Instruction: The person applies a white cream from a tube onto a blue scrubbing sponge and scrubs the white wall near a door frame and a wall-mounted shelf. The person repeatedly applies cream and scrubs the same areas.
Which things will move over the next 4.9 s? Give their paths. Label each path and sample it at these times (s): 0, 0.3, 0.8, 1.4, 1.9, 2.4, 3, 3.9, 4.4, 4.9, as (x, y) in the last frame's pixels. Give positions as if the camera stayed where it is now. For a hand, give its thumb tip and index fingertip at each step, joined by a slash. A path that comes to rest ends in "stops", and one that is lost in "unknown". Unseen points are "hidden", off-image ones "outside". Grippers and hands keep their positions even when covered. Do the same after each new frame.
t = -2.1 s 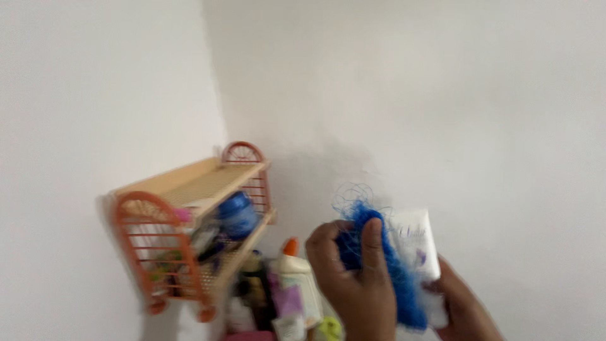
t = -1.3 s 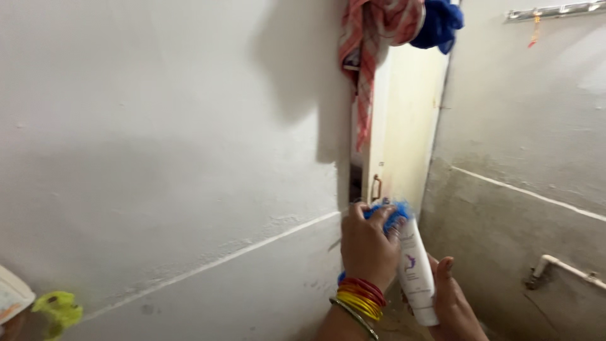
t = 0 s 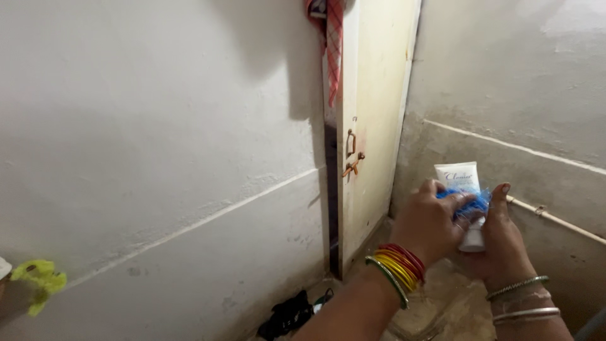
white cosmetic tube: (464, 201) (414, 202) (361, 184) (351, 207) (351, 196) (361, 200) (351, 201) (370, 173) (366, 184) (372, 188)
blue mesh scrubber: (464, 201) (401, 182) (353, 189) (327, 160) (302, 147) (339, 177) (306, 155) (356, 184) (338, 170) (345, 166)
left hand: (458, 206)/(454, 185) (413, 190)/(403, 173) (354, 199)/(348, 180) (337, 171)/(330, 157) (309, 155)/(298, 149) (346, 189)/(344, 175) (310, 153)/(301, 146) (357, 197)/(351, 179) (342, 172)/(334, 161) (353, 173)/(344, 162)
right hand: (510, 190)/(454, 203) (448, 180)/(407, 195) (389, 181)/(362, 188) (384, 178)/(354, 192) (360, 182)/(352, 183) (368, 186)/(353, 191) (361, 188)/(346, 195) (376, 175)/(355, 177) (366, 206)/(356, 186) (374, 205)/(371, 180)

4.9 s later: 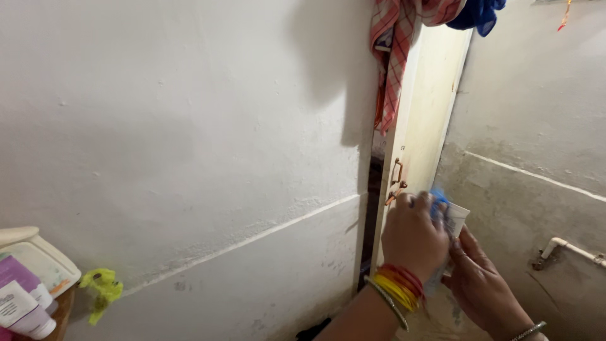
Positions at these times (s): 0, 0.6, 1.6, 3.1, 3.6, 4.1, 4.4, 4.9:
white cosmetic tube: (452, 227) (477, 249) (474, 249) (470, 221) (469, 254) (502, 237) (517, 283) (552, 280)
blue mesh scrubber: (437, 206) (482, 243) (480, 241) (486, 257) (465, 210) (533, 272) (512, 255) (591, 311)
left hand: (449, 215)/(434, 202) (484, 262)/(482, 232) (478, 246)/(466, 224) (480, 273)/(479, 242) (477, 223)/(466, 212) (517, 270)/(511, 244) (522, 260)/(507, 240) (578, 304)/(565, 286)
right hand: (457, 246)/(449, 219) (501, 235)/(466, 237) (490, 229)/(463, 237) (517, 212)/(472, 220) (486, 236)/(460, 237) (528, 252)/(496, 246) (539, 268)/(505, 268) (593, 300)/(542, 289)

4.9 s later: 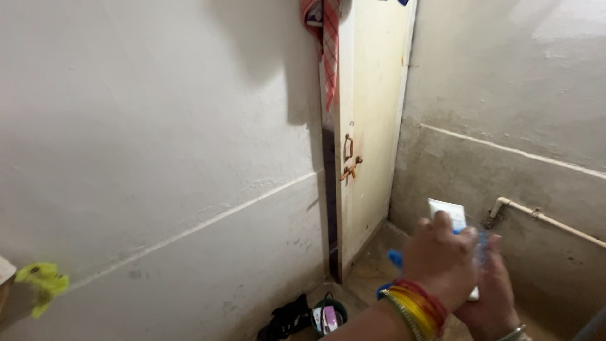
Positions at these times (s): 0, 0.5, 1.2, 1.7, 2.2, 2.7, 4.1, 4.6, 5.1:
white cosmetic tube: (453, 225) (465, 296) (501, 269) (491, 273) (419, 233) (348, 228) (251, 224) (240, 230) (239, 230)
blue mesh scrubber: (473, 246) (499, 252) (499, 208) (402, 242) (413, 242) (330, 223) (244, 218) (232, 224) (231, 236)
left hand: (462, 241)/(456, 228) (486, 235)/(477, 217) (502, 208)/(484, 193) (387, 197)/(386, 201) (416, 249)/(406, 238) (335, 220)/(325, 220) (243, 221)/(236, 215) (229, 227)/(218, 222) (229, 236)/(226, 230)
right hand: (483, 239)/(446, 235) (461, 271)/(451, 256) (486, 276)/(483, 250) (507, 249)/(473, 255) (442, 229)/(401, 220) (361, 218)/(330, 226) (265, 206)/(237, 220) (250, 213)/(224, 227) (254, 212)/(228, 232)

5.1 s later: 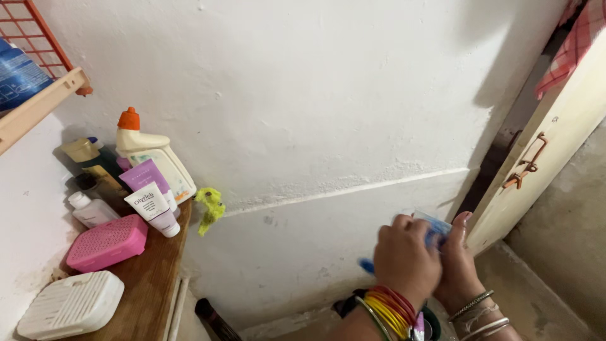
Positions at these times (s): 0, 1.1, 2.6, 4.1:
white cosmetic tube: (433, 227) (453, 233) (447, 230) (508, 177)
blue mesh scrubber: (433, 235) (447, 234) (432, 253) (499, 226)
left hand: (434, 235)/(423, 224) (446, 239)/(432, 225) (429, 189)/(415, 202) (500, 156)/(480, 180)
right hand: (467, 214)/(411, 223) (486, 219)/(424, 227) (462, 237)/(445, 232) (526, 169)/(502, 174)

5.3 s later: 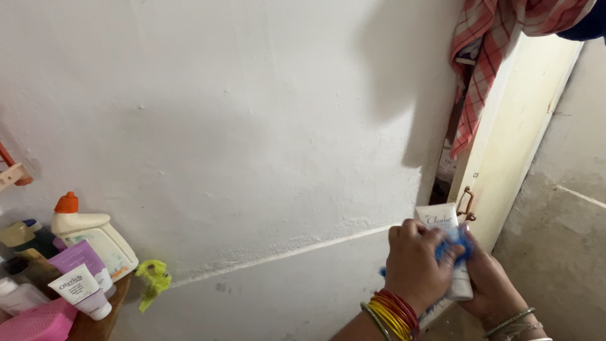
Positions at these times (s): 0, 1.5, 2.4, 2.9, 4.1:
white cosmetic tube: (449, 246) (473, 261) (484, 239) (501, 266) (473, 265)
blue mesh scrubber: (454, 249) (499, 281) (523, 282) (477, 239) (492, 279)
left hand: (449, 239)/(428, 227) (499, 269)/(486, 248) (516, 260)/(496, 241) (507, 237)/(488, 222) (492, 268)/(480, 248)
right hand: (463, 229)/(436, 238) (492, 250)/(467, 252) (514, 245)/(490, 235) (516, 243)/(489, 241) (489, 252)/(463, 254)

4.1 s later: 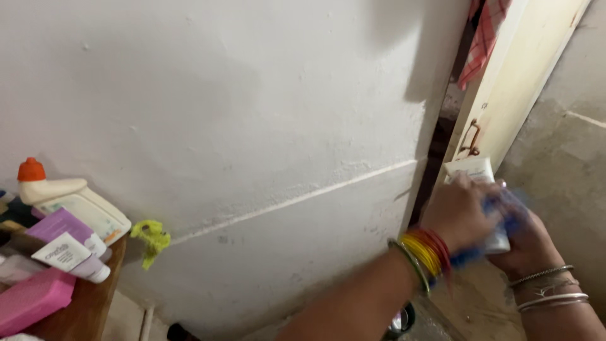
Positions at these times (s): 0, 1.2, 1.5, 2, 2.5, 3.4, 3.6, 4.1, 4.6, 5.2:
white cosmetic tube: (481, 199) (478, 202) (479, 218) (519, 203) (544, 205) (557, 218) (562, 207) (534, 228) (507, 253) (505, 270)
blue mesh scrubber: (502, 212) (488, 216) (460, 196) (521, 239) (475, 258) (414, 243) (476, 282) (498, 248) (514, 222) (506, 244)
left hand: (503, 201)/(491, 181) (493, 197)/(462, 192) (484, 184)/(454, 178) (530, 229)/(501, 207) (503, 200)/(513, 229) (490, 238)/(481, 228) (516, 268)/(496, 257) (530, 289)/(482, 220) (523, 213)/(511, 195) (520, 188)/(504, 188)
right hand: (501, 184)/(471, 188) (493, 190)/(453, 199) (507, 184)/(463, 199) (558, 186)/(494, 178) (605, 201)/(540, 179) (543, 194)/(533, 202) (545, 194)/(540, 192) (596, 196)/(525, 198) (537, 212)/(498, 211) (544, 219)/(497, 224)

